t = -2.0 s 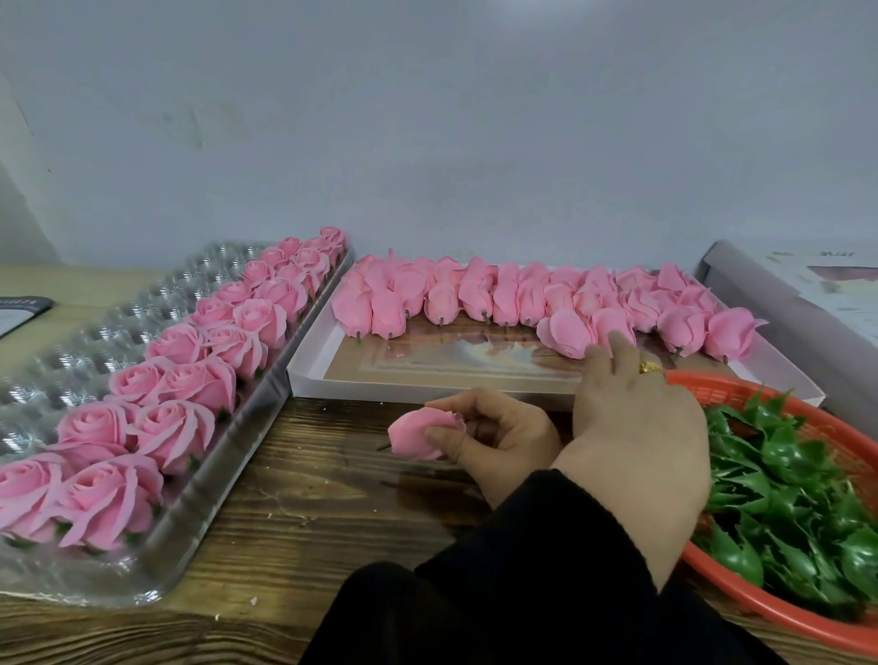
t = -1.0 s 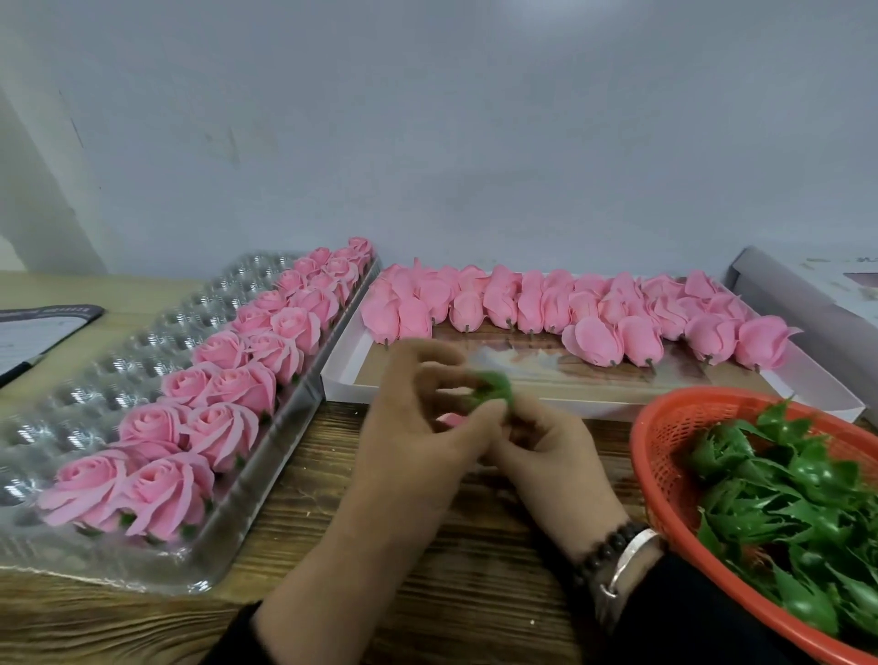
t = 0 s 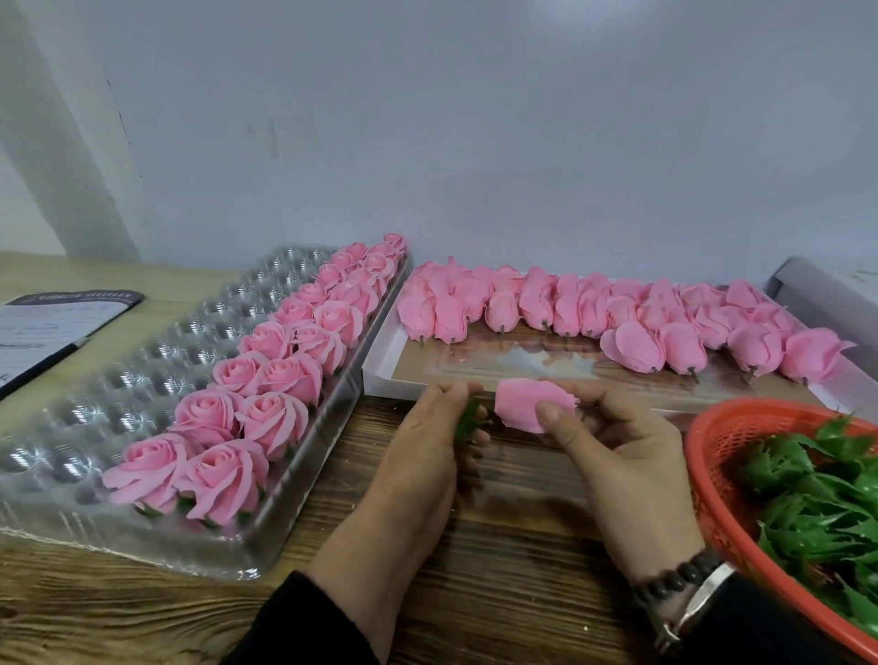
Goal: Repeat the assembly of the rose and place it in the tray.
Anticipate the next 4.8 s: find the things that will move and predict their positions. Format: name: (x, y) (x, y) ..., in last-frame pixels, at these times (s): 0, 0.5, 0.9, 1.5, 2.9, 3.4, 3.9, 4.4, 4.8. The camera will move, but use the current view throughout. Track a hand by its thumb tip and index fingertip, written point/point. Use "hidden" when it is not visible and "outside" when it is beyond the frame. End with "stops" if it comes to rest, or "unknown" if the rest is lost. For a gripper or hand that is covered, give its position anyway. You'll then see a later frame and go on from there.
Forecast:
pink rose head: (532, 404) (522, 417) (521, 418) (509, 418) (433, 398) (464, 407) (467, 404) (471, 405) (490, 420)
green plastic calyx: (468, 422) (477, 418) (479, 418) (480, 413) (477, 430) (502, 443) (505, 443) (507, 449) hidden
left hand: (469, 386)/(495, 385) (459, 379)/(508, 385) (448, 380)/(499, 389) (454, 381)/(512, 383) (496, 384)/(503, 368) (522, 404)/(547, 402) (532, 410)/(541, 412) (539, 413)/(548, 416) (526, 432)/(532, 412)
right hand: (534, 411)/(543, 394) (515, 426)/(515, 403) (516, 428)/(510, 412) (513, 426)/(505, 412) (495, 449)/(507, 410) (464, 458)/(473, 433) (466, 460)/(482, 443) (475, 470)/(465, 430) (501, 444)/(501, 368)

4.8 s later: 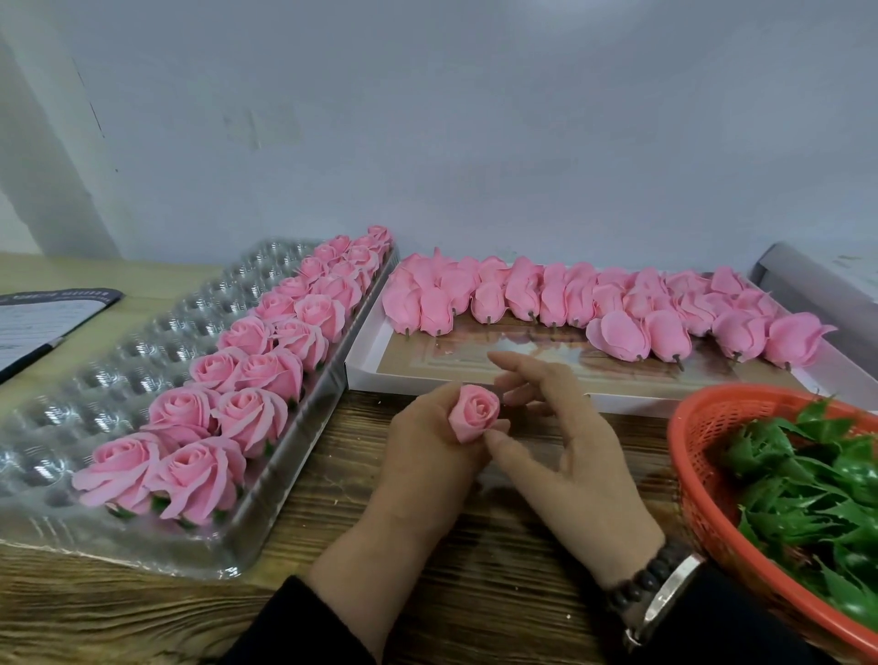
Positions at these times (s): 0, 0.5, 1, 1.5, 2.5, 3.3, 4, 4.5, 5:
pink rose head: (473, 411) (490, 423) (493, 445) (517, 440) (485, 438) (490, 417) (522, 446) (505, 426) (511, 431)
left hand: (509, 423)/(515, 402) (513, 450)/(484, 348) (550, 460)/(551, 476) (544, 453)/(571, 448) (530, 430)/(555, 447) (530, 430)/(533, 441) (538, 444)/(565, 447) (560, 427)/(565, 431) (537, 450)/(536, 397)
right hand: (483, 435)/(480, 358) (469, 433)/(467, 421) (495, 404)/(478, 360) (461, 431)/(449, 423) (485, 396)/(450, 400) (453, 452)/(444, 377) (474, 405)/(450, 414) (448, 454)/(460, 363) (466, 420)/(426, 416)

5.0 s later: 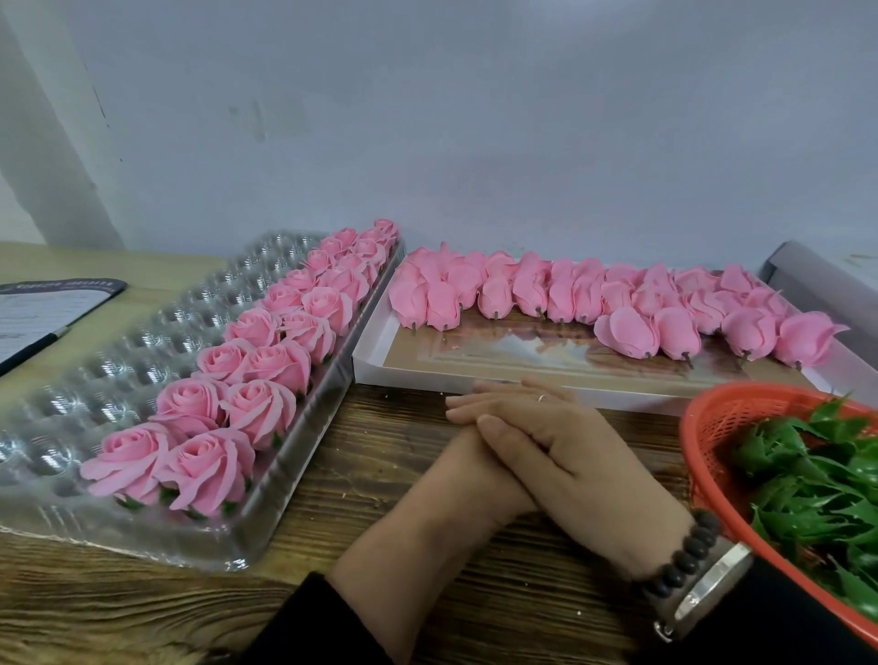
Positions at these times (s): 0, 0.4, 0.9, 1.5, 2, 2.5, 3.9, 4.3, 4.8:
pink rose head: (523, 426) (526, 430) hidden hidden (441, 385) (469, 390) (531, 427) (504, 415) (501, 414)
left hand: (547, 446)/(547, 393) (571, 454)/(573, 460) (559, 505)/(566, 517) (536, 436)/(568, 415) (520, 380)/(512, 355) (550, 402)/(543, 381) (549, 436)/(574, 431) (542, 418)/(543, 429) (547, 413)/(561, 417)
right hand: (478, 414)/(436, 410) (555, 355)/(498, 362) (476, 431)/(434, 427) (493, 392)/(452, 397) (498, 438)/(497, 391) (466, 440)/(462, 411) (483, 416)/(458, 391) (469, 436)/(460, 365) (499, 388)/(468, 355)

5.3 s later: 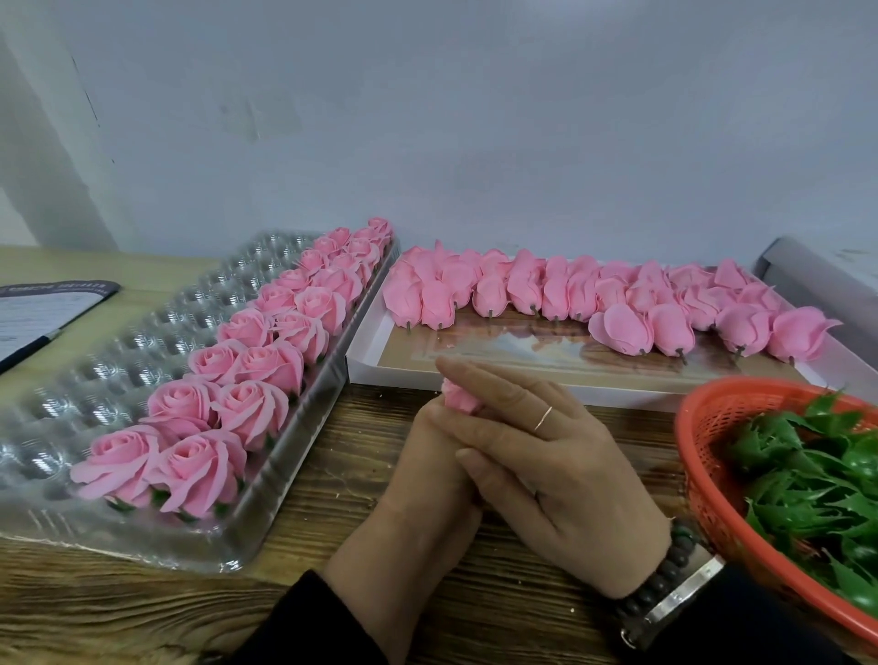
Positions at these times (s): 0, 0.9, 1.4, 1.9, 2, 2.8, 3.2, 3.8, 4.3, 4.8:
pink rose head: (461, 395) (480, 403) (556, 428) (520, 428) (523, 430) (512, 421) (521, 428) (535, 438) hidden hidden
left hand: (504, 424)/(530, 463) (533, 417)/(529, 421) (562, 452)/(577, 399) (551, 428)/(567, 430) (553, 418)/(571, 425) (541, 435)/(550, 456) (560, 498)/(584, 451) (538, 422)/(571, 422) (556, 468)/(581, 473) (538, 432)/(571, 407)
right hand: (464, 437)/(431, 404) (494, 400)/(489, 405) (515, 361)/(483, 376) (457, 462)/(456, 383) (459, 468)/(456, 365) (489, 415)/(476, 345) (468, 420)/(432, 421) (488, 398)/(448, 377) (476, 425)/(427, 419) (481, 406)/(445, 399)

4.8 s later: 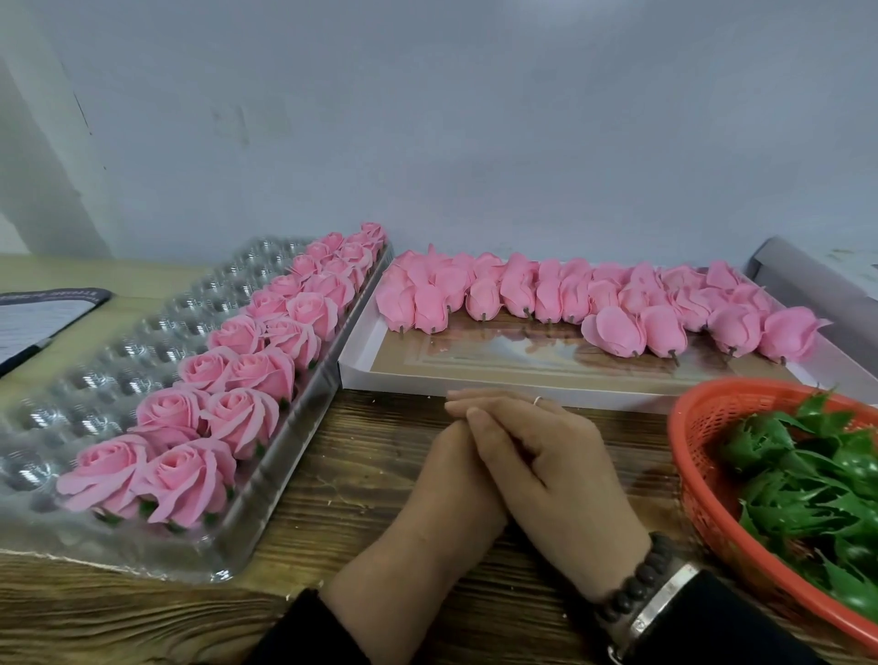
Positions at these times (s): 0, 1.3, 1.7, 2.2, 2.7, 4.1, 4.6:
pink rose head: hidden (443, 400) (437, 397) (516, 443) hidden (462, 407) (438, 401)
left hand: (530, 437)/(562, 411) (508, 392)/(524, 371) (506, 393)/(511, 394) (538, 454)/(575, 475) (517, 430)/(522, 403) (517, 403)/(514, 426) (501, 381)/(510, 360)
right hand: (471, 412)/(435, 404) (452, 450)/(460, 405) (474, 433)/(470, 385) (465, 420)/(438, 386) (465, 419)/(425, 386) (512, 389)/(494, 355) (448, 452)/(460, 407)

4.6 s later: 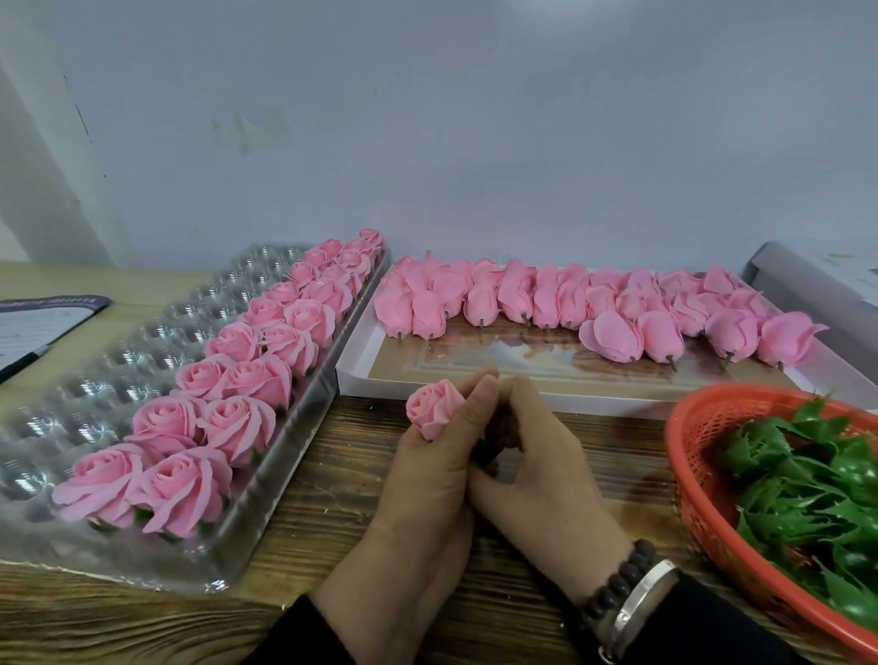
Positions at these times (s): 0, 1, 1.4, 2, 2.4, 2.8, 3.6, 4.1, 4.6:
pink rose head: (435, 409) hidden hidden hidden hidden (418, 408) (461, 404) (366, 161) hidden
green plastic calyx: hidden hidden hidden hidden hidden hidden (501, 431) (381, 192) hidden
left hand: (497, 388)/(507, 367) (527, 442)/(557, 438) (530, 456)/(556, 443) (514, 441)/(539, 418) (520, 450)/(545, 445) (478, 384)/(488, 362) (510, 406)/(495, 398) (393, 164)/(391, 160) unknown
right hand: (445, 460)/(457, 415) (488, 408)/(439, 389) (478, 420)/(429, 416) (485, 422)/(433, 415) (476, 430)/(424, 390) (446, 456)/(452, 410) (466, 447)/(485, 422) (461, 460)/(466, 401) unknown

